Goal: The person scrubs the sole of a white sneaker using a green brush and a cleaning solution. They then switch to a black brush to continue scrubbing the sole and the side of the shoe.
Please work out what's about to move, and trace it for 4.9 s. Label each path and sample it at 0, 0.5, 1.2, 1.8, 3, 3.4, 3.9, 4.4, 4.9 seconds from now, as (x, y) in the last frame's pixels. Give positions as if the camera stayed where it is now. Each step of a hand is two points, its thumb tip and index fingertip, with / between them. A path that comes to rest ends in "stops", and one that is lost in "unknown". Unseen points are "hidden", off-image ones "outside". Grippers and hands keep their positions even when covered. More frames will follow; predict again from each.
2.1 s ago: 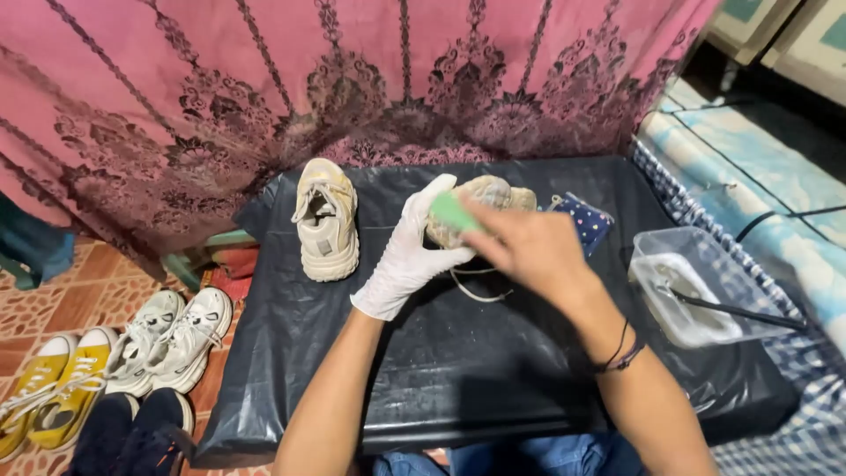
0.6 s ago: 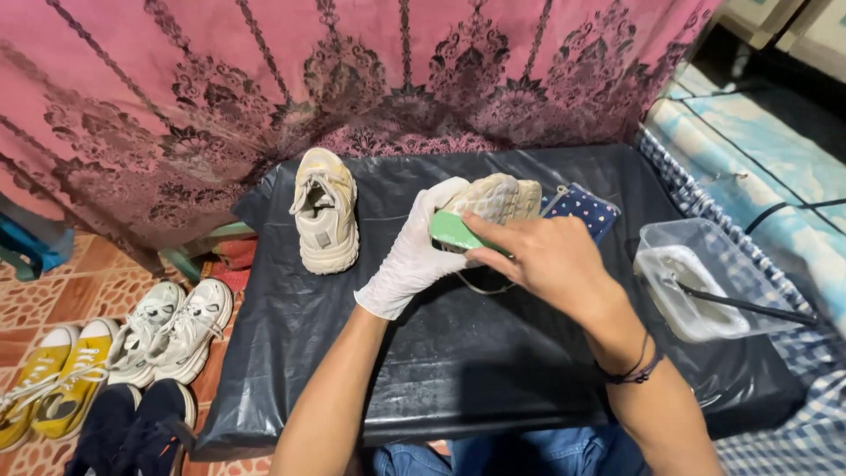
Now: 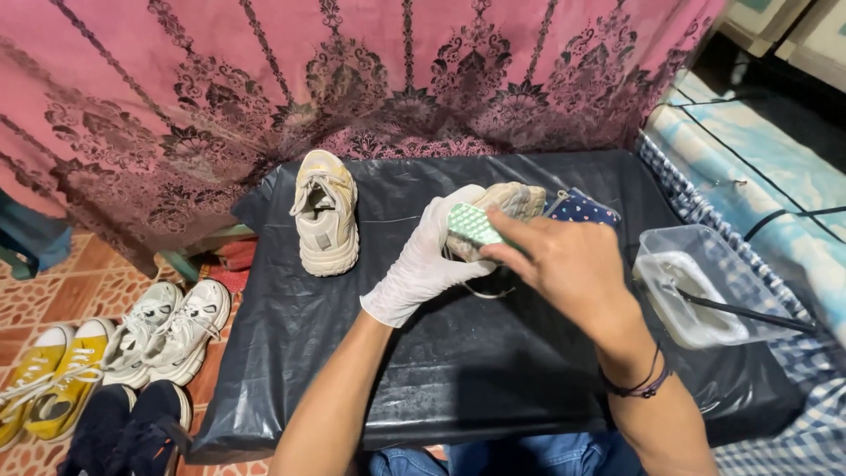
dirty white sneaker: (493, 212) (491, 211) (483, 224) (492, 212) (479, 221) (488, 211) (485, 226) stops
green scrub brush: (477, 226) (462, 251) (496, 206) (451, 241) (503, 208) (474, 247) (502, 201) (506, 196) (493, 209)
right hand: (490, 252)/(484, 217) (481, 271)/(468, 244) (511, 235)/(500, 204) (471, 263)/(459, 234) (522, 231)/(511, 203) (496, 260)/(483, 237) (524, 226)/(514, 201) (527, 220)/(518, 196) (515, 237)/(502, 209)

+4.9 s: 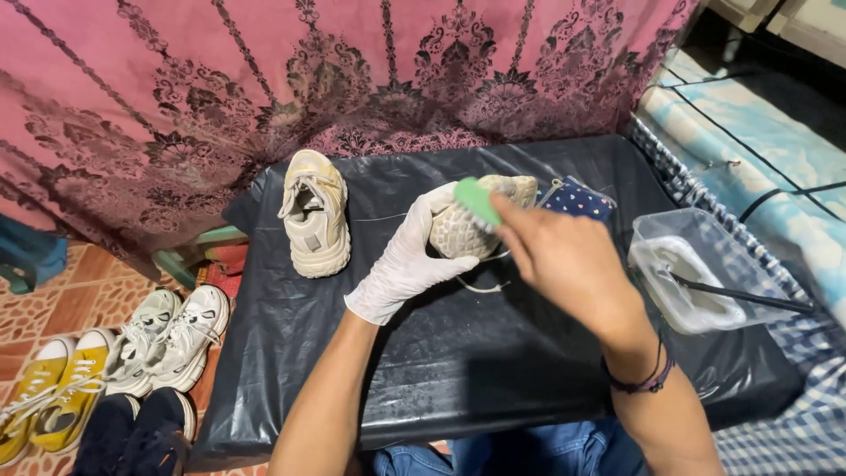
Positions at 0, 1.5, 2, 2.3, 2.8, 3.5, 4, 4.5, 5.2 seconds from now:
dirty white sneaker: (473, 221) (481, 209) (476, 205) (476, 202) (472, 201) (472, 194) (469, 191) (458, 189) (462, 190)
green scrub brush: (478, 204) (471, 204) (449, 244) (442, 220) (438, 230) (447, 202) (442, 217) (444, 232) (435, 226)
left hand: (485, 264)/(464, 186) (472, 265)/(458, 187) (470, 255)/(445, 183) (465, 255)/(440, 187) (467, 248)/(438, 182) (464, 250)/(426, 161) (459, 246)/(434, 162) (452, 233)/(417, 156) (460, 234)/(420, 163)
right hand: (502, 231)/(488, 203) (493, 233)/(482, 211) (476, 260)/(463, 240) (466, 246)/(452, 224) (464, 250)/(450, 236) (468, 222)/(455, 203) (469, 234)/(452, 218) (467, 244)/(453, 230) (459, 240)/(448, 227)

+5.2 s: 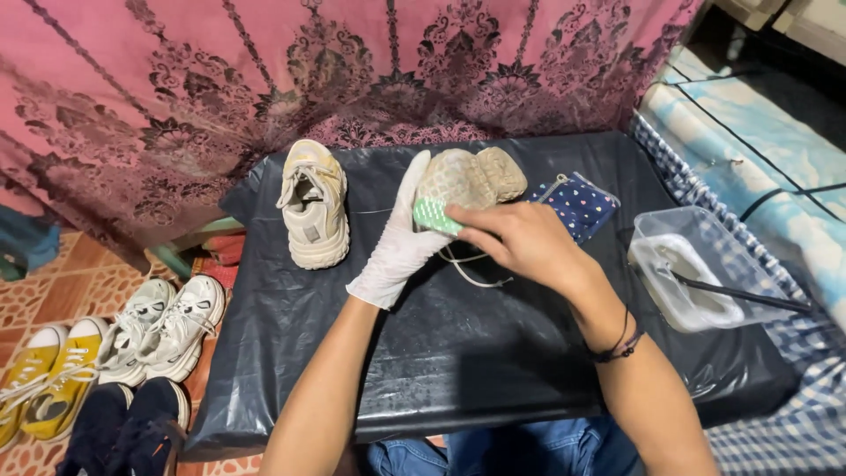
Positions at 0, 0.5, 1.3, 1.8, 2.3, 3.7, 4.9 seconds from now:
dirty white sneaker: (467, 182) (474, 183) (483, 186) (484, 193) (472, 193) (447, 179) (436, 172)
green scrub brush: (439, 218) (456, 217) (466, 226) (487, 220) (474, 201) (458, 176) (425, 205)
left hand: (463, 227)/(424, 153) (477, 249)/(437, 165) (497, 246)/(462, 159) (484, 251)/(454, 161) (467, 241)/(432, 157) (446, 215)/(397, 142) (393, 179)/(370, 159)
right hand: (463, 234)/(452, 220) (480, 227)/(464, 214) (491, 240)/(475, 220) (510, 238)/(494, 211) (496, 222)/(481, 191) (465, 198)/(462, 170) (443, 227)/(433, 203)

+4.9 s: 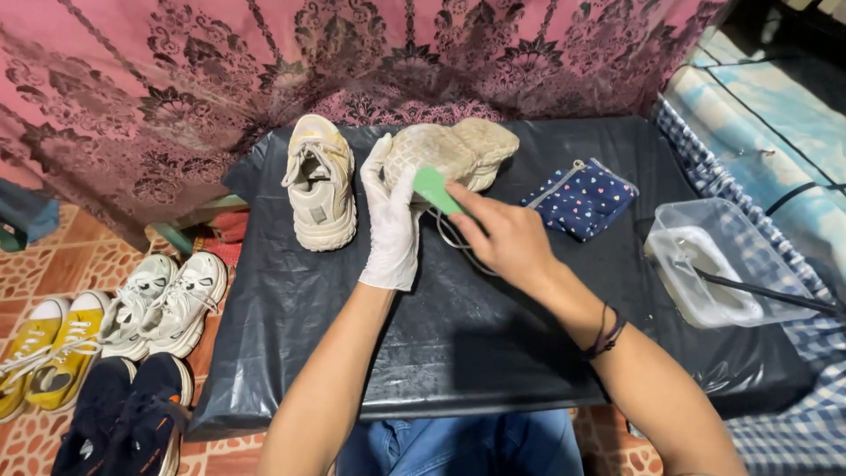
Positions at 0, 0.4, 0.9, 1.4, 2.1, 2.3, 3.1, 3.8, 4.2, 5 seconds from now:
dirty white sneaker: (449, 156) (455, 159) (464, 163) (463, 170) (464, 169) (464, 171) (463, 170) (455, 171) stops
green scrub brush: (438, 192) (443, 194) (461, 201) (466, 191) (442, 205) (466, 207) (454, 186) (472, 199) (446, 206) (480, 159)
left hand: (404, 162)/(380, 141) (409, 169)/(383, 144) (420, 182)/(395, 142) (420, 191)/(403, 139) (413, 177)/(409, 134) (418, 179)/(409, 132) (417, 171)/(401, 131) (405, 163)/(389, 128) (402, 158)/(388, 129) (427, 168)/(404, 129)
right hand: (456, 215)/(447, 189) (462, 219)/(454, 190) (480, 217)/(465, 194) (481, 209)/(470, 180) (461, 226)/(446, 202) (486, 224)/(465, 198) (460, 212)/(449, 180) (493, 220)/(476, 198) (467, 231)/(450, 203) (492, 192)/(485, 162)

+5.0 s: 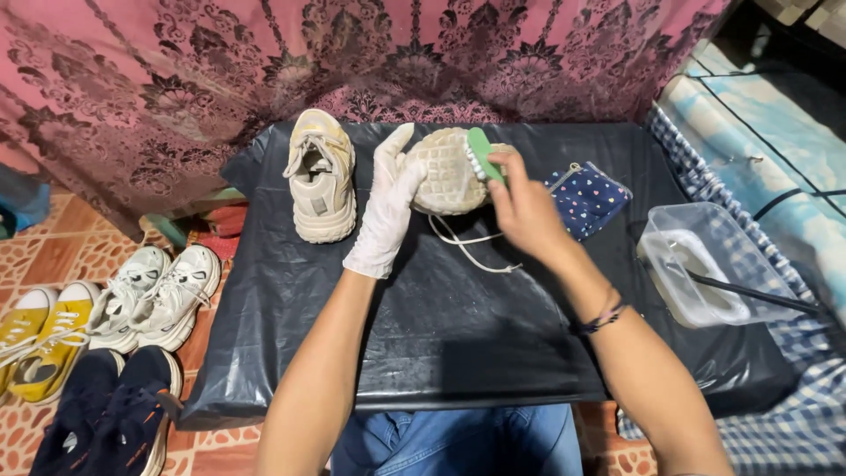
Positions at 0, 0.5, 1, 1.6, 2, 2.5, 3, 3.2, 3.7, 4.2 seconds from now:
dirty white sneaker: (453, 169) (457, 173) (462, 178) (462, 183) (457, 170) (460, 162) (457, 168) (450, 157) (443, 148) (452, 164)
green scrub brush: (482, 156) (485, 153) (493, 149) (481, 159) (471, 163) (487, 158) (490, 155) (448, 181) (430, 191) (463, 164)
left hand: (431, 162)/(410, 124) (438, 172)/(416, 116) (452, 186)/(415, 118) (440, 190)/(416, 113) (442, 186)/(425, 108) (435, 191)/(426, 124) (443, 186)/(427, 124) (427, 168)/(404, 119) (401, 158)/(386, 146) (436, 173)/(429, 153)
right hand: (494, 188)/(487, 159) (499, 181)/(491, 153) (498, 179)/(494, 153) (494, 186)/(486, 162) (480, 196)/(474, 165) (491, 185)/(488, 162) (498, 182)/(498, 159) (459, 206)/(457, 184) (443, 218)/(437, 196) (473, 188)/(471, 167)

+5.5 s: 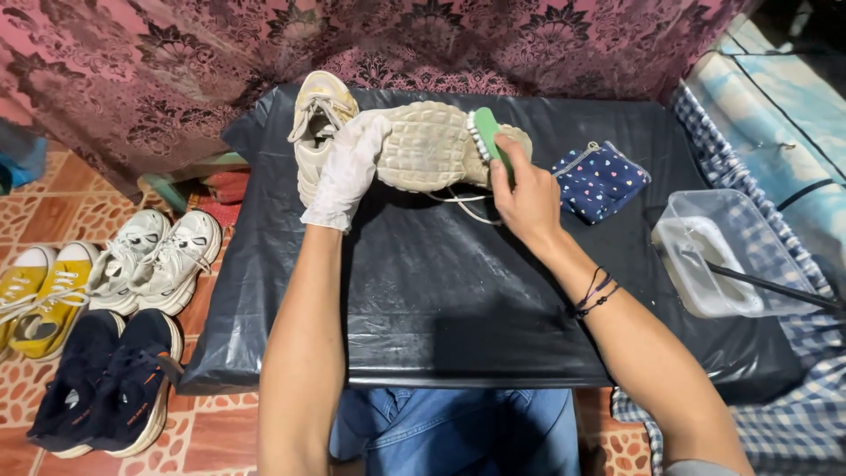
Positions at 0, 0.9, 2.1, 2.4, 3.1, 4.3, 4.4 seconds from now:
dirty white sneaker: (447, 147) (465, 149) (472, 146) (467, 147) (467, 143) (453, 136) (454, 136)
green scrub brush: (488, 138) (457, 153) (473, 152) (469, 162) (462, 157) (471, 151) (435, 178)
left hand: (387, 121)/(399, 121) (417, 112)/(421, 113) (424, 120)/(423, 120) (445, 140)/(426, 130) (429, 131)/(420, 139) (403, 125)/(406, 149) (399, 130)/(406, 153)
right hand: (497, 164)/(494, 139) (467, 187)/(464, 165) (484, 183)/(480, 157) (481, 186)/(472, 162) (476, 183)/(472, 168) (479, 180)/(476, 156) (447, 207)/(443, 185)

